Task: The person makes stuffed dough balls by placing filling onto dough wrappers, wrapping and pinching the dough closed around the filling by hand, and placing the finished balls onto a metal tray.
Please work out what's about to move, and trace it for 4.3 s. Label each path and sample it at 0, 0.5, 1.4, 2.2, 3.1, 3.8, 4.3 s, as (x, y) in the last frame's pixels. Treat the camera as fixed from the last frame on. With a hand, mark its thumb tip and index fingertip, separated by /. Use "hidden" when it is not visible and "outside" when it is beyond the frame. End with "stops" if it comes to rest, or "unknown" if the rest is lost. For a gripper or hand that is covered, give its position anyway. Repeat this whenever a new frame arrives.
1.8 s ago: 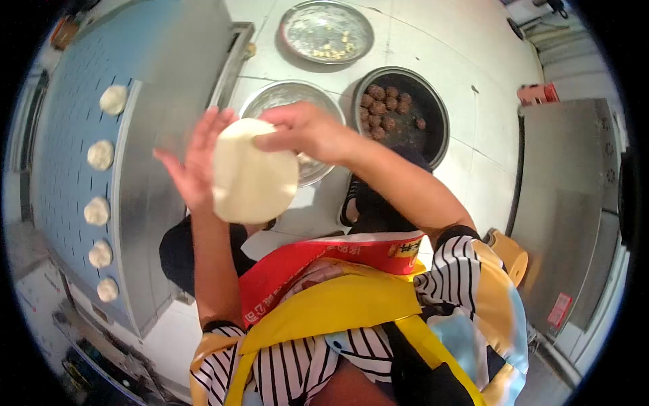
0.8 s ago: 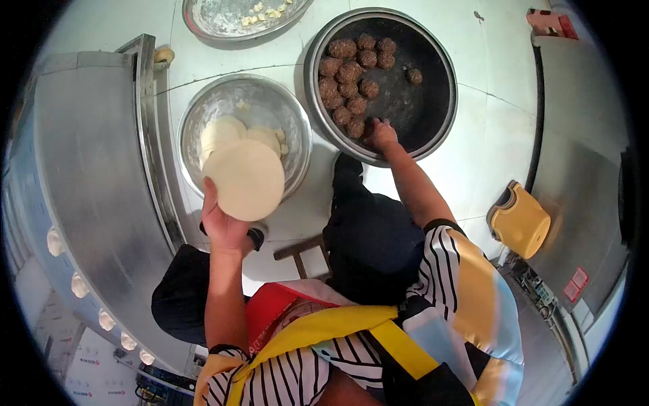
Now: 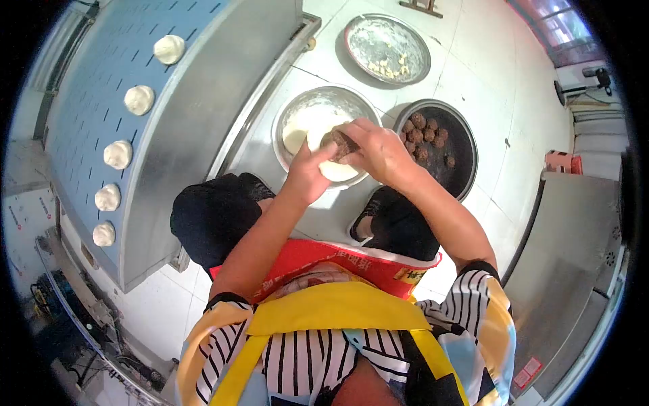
white dough wrapper / stuffed bun: (333, 157) (304, 184) (290, 178) (289, 188) (289, 185) (288, 185) (291, 194)
brown filling ball: (339, 143) (302, 173) (293, 169) (293, 184) (292, 185) (289, 179) (292, 192)
left hand: (330, 142)/(336, 124) (296, 176)/(302, 147) (291, 164)/(286, 145) (289, 175)/(285, 151) (288, 177)/(290, 164) (283, 175)/(286, 159) (292, 186)/(298, 171)
right hand: (348, 158)/(343, 130) (316, 146)/(317, 147) (304, 157)/(305, 153) (297, 172)/(297, 167) (298, 178)/(300, 173) (299, 183)/(299, 170) (295, 191)/(296, 184)

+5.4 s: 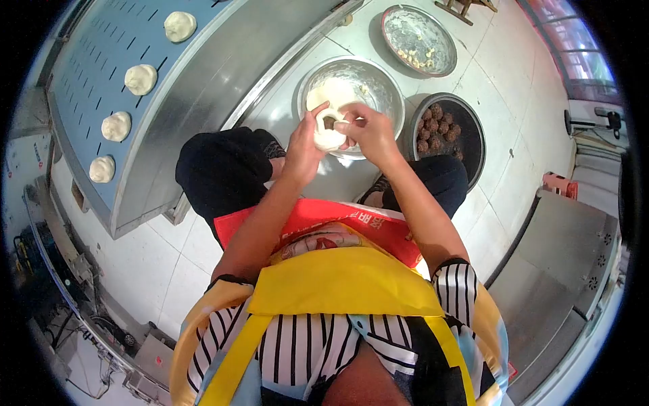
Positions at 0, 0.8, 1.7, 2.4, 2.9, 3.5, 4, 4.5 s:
white dough wrapper / stuffed bun: (329, 131) (323, 151) (320, 138) (336, 129) (354, 133) (347, 148) (340, 150) (337, 151)
left hand: (305, 110)/(329, 106) (320, 106)/(338, 126) (304, 105)/(331, 115) (316, 99)/(336, 106) (324, 96)/(352, 100) (325, 109)/(353, 115) (322, 110)/(351, 118) (317, 113)/(341, 116)
right hand: (338, 126)/(342, 121) (328, 147)/(330, 140) (320, 149)/(325, 109) (323, 126)/(328, 107) (339, 139)/(343, 105) (325, 149)/(333, 121) (316, 145)/(322, 121) (316, 155)/(317, 136)

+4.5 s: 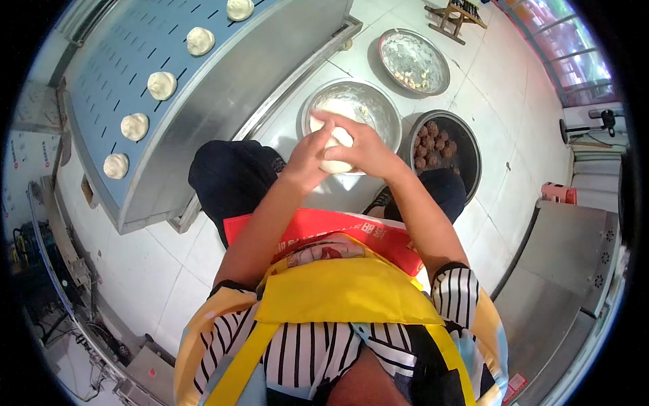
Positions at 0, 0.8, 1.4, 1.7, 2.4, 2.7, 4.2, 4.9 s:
white dough wrapper / stuffed bun: (338, 150) (335, 145) (334, 146) (333, 144) (323, 136) (334, 132) (343, 130) (343, 127)
left hand: (321, 118)/(341, 123) (314, 115)/(337, 118) (318, 116)/(338, 122) (312, 115)/(334, 119) (303, 111)/(322, 114) (304, 116)/(341, 116) (312, 91)/(352, 106) (321, 96)/(353, 111)
right hand: (320, 148)/(321, 137) (315, 145)/(320, 128) (317, 140)/(313, 123) (314, 137)/(313, 122) (325, 133)/(339, 126) (343, 115)/(350, 109) (326, 152)/(337, 106) (325, 141)/(335, 108)

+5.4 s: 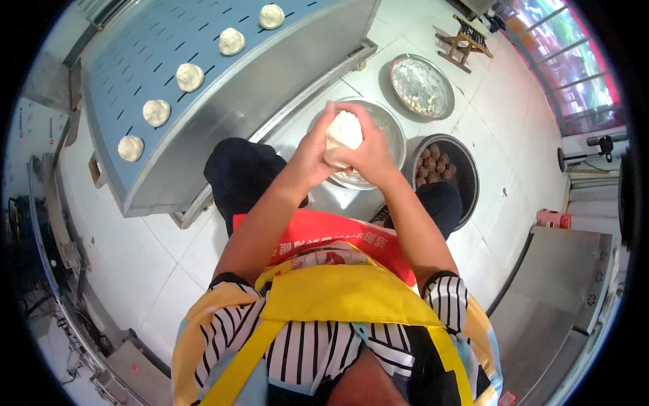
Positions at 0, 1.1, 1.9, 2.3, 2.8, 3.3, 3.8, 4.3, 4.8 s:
white dough wrapper / stuffed bun: (343, 137) (309, 133) (326, 134) (314, 129) outside outside stops
left hand: (324, 103)/(358, 120) (275, 104)/(311, 105) (284, 109)/(326, 105) (282, 98)/(315, 99) (238, 46)/(225, 45) (242, 67)/(230, 66) stops
right hand: (323, 148)/(339, 116) (297, 159)/(296, 109) (313, 158)/(310, 110) (318, 145)/(306, 105) (317, 5)/outside (310, 7)/outside (311, 10)/(293, 2) (311, 11)/(289, 3) (296, 8)/outside

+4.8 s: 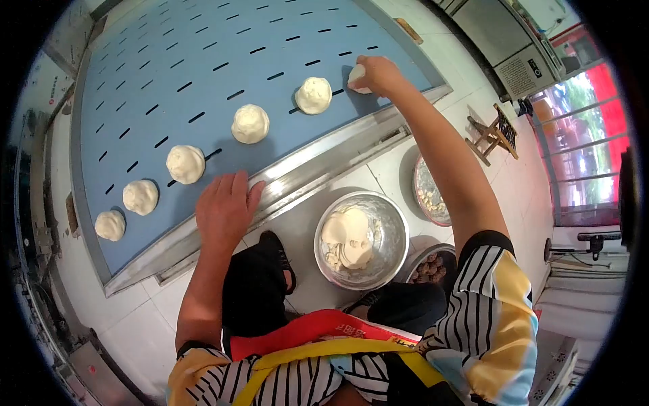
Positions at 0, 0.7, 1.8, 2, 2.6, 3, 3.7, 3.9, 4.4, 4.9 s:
white dough wrapper / stuffed bun: (360, 78) (377, 80) (372, 165) (372, 220) (379, 256) (361, 247) (372, 74) (364, 80) (364, 80) (369, 80)
left hand: (257, 184)/(243, 178) (262, 186)/(244, 180) (334, 149)/(363, 142) (333, 182)/(381, 192) (354, 216)/(383, 209) (321, 195)/(365, 191) (292, 167)/(278, 145) (295, 169)/(282, 148) (298, 168)/(285, 148) (300, 172)/(285, 152)
right hand: (349, 87)/(357, 64) (456, 110)/(453, 92) (359, 174)/(368, 129) (361, 242)/(367, 172) (351, 266)/(364, 212) (339, 275)/(350, 211) (376, 89)/(372, 63) (369, 93)/(356, 67) (360, 92)/(355, 64) (426, 39)/(445, 13)

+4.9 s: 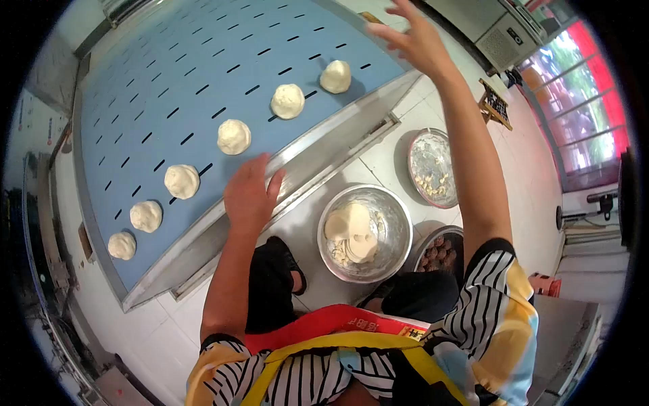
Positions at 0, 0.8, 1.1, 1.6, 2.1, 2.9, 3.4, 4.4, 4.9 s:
flat round dough wrapper: (356, 219) (356, 219) (356, 219) (356, 219) (354, 222) (383, 229) (396, 248) (392, 233) (400, 243)
brown filling ball: hidden hidden hidden hidden hidden hidden hidden (411, 280) (450, 268)
left hand: (281, 172)/(265, 157) (350, 229)/(349, 206) (343, 236)/(341, 213) (331, 237)/(329, 214) (335, 228)/(337, 206) (368, 194)/(368, 191) (399, 249)/(398, 235) (391, 220)/(399, 220) (400, 227)/(409, 231)
right hand: (369, 27)/outside (357, 86)/(369, 60) (327, 92)/(320, 66) (344, 82)/(357, 52) (338, 231)/(342, 215) (408, 219)/(400, 212) (421, 256)/(419, 247) (407, 277)/(418, 278) (450, 269)/(449, 265)

